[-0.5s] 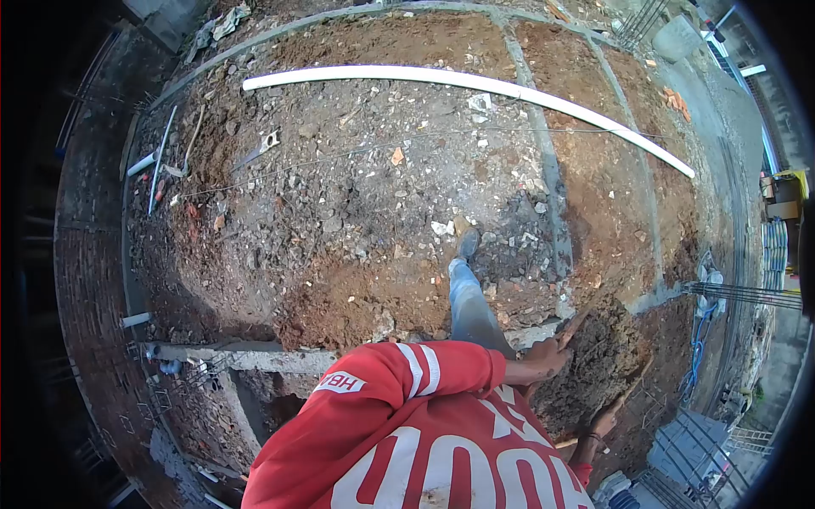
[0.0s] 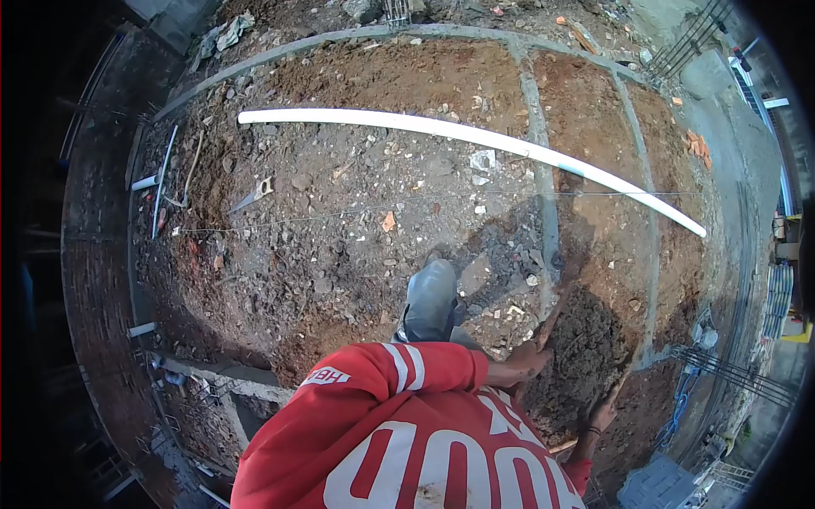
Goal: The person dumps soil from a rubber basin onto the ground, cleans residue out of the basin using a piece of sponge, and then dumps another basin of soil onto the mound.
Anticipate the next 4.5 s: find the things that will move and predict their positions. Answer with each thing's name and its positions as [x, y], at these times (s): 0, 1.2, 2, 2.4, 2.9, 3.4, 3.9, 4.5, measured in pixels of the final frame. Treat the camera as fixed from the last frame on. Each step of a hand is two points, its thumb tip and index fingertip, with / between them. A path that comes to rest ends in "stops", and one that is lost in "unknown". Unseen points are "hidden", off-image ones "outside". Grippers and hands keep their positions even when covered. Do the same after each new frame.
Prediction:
rubber soil basin: [576, 366] [571, 26] outside outside outside outside outside outside
left hand: [550, 348]/[533, 353] outside/[539, 11] outside outside outside outside outside outside
right hand: [614, 385]/[606, 397] [610, 39]/[613, 61] outside/[589, 5] outside outside outside outside outside

